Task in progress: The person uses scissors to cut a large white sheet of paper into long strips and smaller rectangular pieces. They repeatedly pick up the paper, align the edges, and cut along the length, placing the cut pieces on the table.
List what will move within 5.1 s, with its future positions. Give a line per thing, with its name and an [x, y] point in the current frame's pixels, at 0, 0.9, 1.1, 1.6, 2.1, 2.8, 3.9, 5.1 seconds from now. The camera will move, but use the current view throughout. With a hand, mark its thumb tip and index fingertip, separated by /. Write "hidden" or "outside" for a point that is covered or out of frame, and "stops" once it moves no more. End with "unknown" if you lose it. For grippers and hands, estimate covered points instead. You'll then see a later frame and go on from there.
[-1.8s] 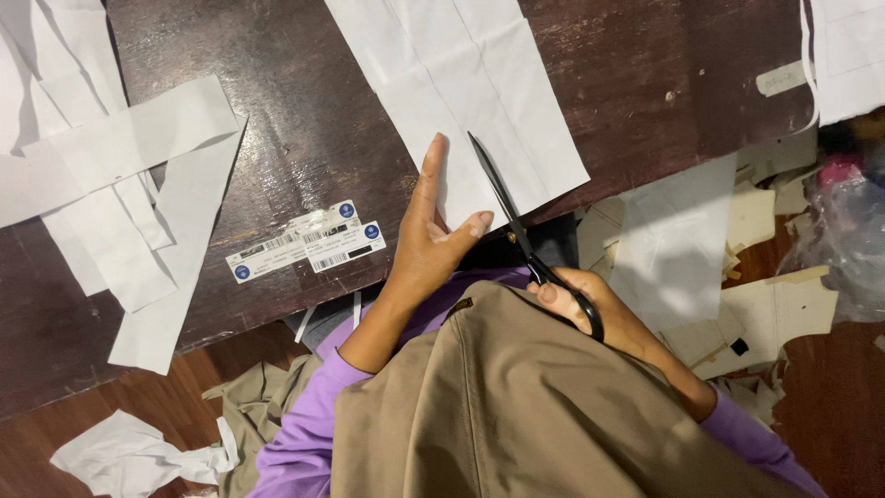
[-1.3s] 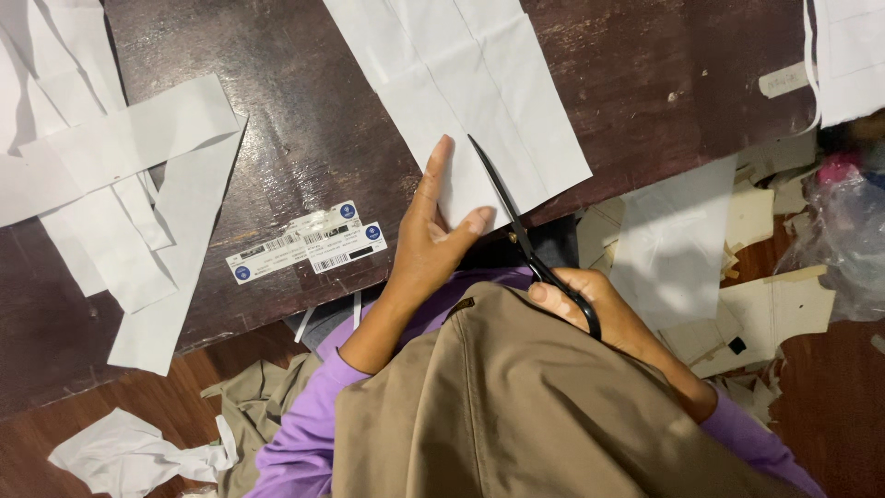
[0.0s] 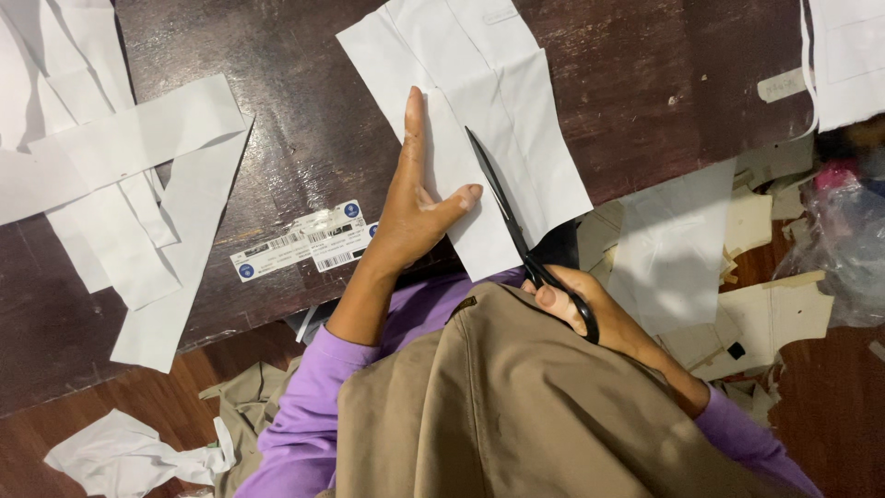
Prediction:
black scissors: [514, 231] [511, 228] [509, 228] [507, 224] [500, 224] [502, 226] [493, 217] [493, 219]
white paper sheet with pencil lines: [467, 122] [479, 112] [486, 129] [487, 132] [482, 138] [484, 135] [487, 153] [486, 150]
left hand: [479, 185]/[413, 97] [447, 150]/[413, 83] [452, 166]/[414, 89] [461, 175]/[407, 93] [455, 185]/[398, 107] [456, 185]/[401, 106] [450, 186]/[411, 102] [451, 186]/[408, 104]
right hand: [533, 289]/[525, 296] [533, 289]/[527, 296] [532, 289]/[519, 291] [536, 286]/[513, 277] [518, 272]/[519, 289] [516, 277]/[533, 298] [508, 269]/[503, 283] [494, 270]/[513, 293]

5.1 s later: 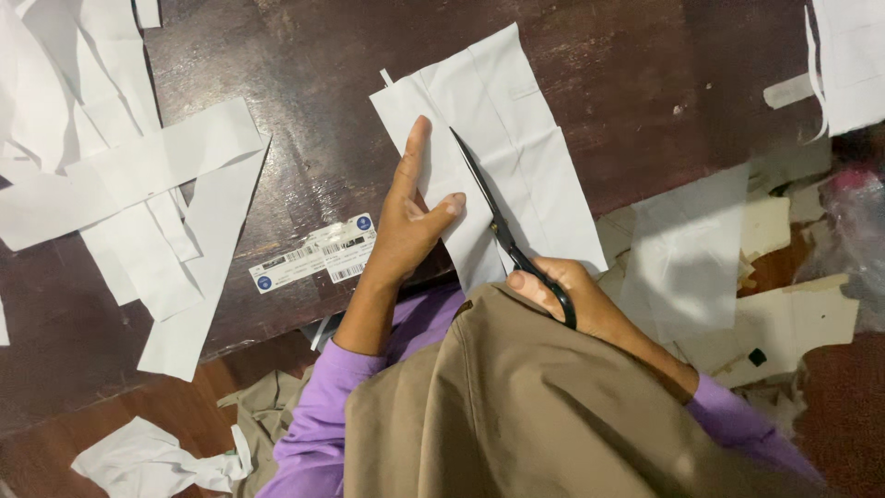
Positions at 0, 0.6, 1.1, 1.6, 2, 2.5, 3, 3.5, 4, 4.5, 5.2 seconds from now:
black scissors: [502, 230] [499, 225] [485, 207] [481, 207] [480, 207] [476, 194] [476, 185] [601, 171] [631, 192] [624, 185] [564, 196]
white paper sheet with pencil lines: [494, 163] [499, 171] [498, 179] [497, 179] [496, 178] [497, 175] [518, 156] [514, 166] [373, 13] outside outside
long white paper strip: hidden hidden hidden hidden hidden hidden [421, 189] [187, 108] stops
left hand: [460, 198]/[418, 120] [459, 209]/[415, 122] [461, 219]/[417, 133] [459, 218]/[415, 132] [458, 217]/[414, 132] [458, 218]/[414, 134] [431, 208]/[391, 116] [501, 171]/[475, 132] [451, 100]/[381, 88] [484, 88]/[477, 44] [418, 110]/[375, 62]
right hand: [503, 280]/[523, 302] [507, 263]/[508, 291] [496, 246]/[487, 271] [491, 246]/[491, 269] [489, 246]/[494, 268] [483, 237]/[488, 261] [492, 224]/[493, 252] [605, 224]/[582, 248] [630, 243]/[607, 261] [618, 236]/[600, 250] [550, 254]/[560, 268]

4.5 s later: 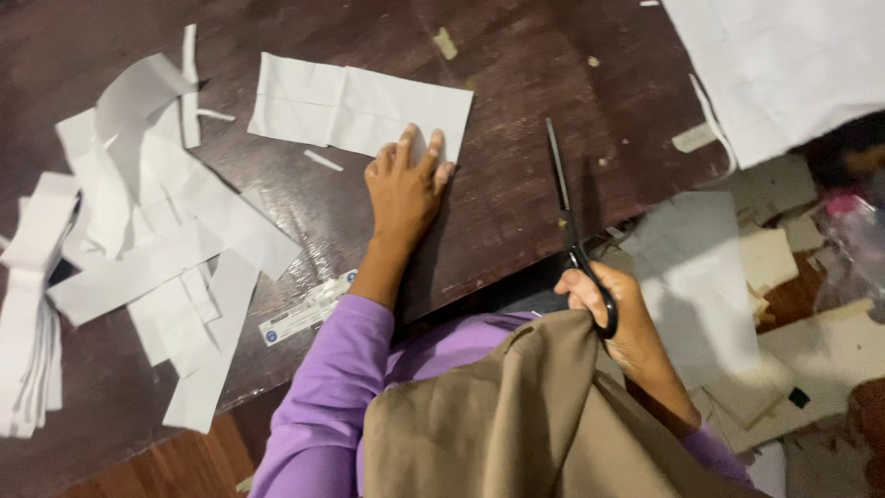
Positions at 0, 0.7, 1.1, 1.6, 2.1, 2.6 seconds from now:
black scissors: [568, 228] [522, 243] [529, 258] [503, 263] [486, 269] [490, 276]
white paper sheet with pencil lines: [362, 109] [372, 98] [362, 114] [373, 112] [364, 139] [336, 148]
left hand: [449, 165]/[439, 134] [401, 187]/[362, 155] [416, 190]/[383, 166] [404, 186]/[348, 139] [403, 185]/[375, 141] [375, 199]/[321, 139]
right hand: [570, 272]/[560, 286] [517, 293]/[528, 305] [522, 307]/[534, 329] [512, 309]/[524, 324] [509, 321]/[501, 320] [523, 328]/[516, 329]

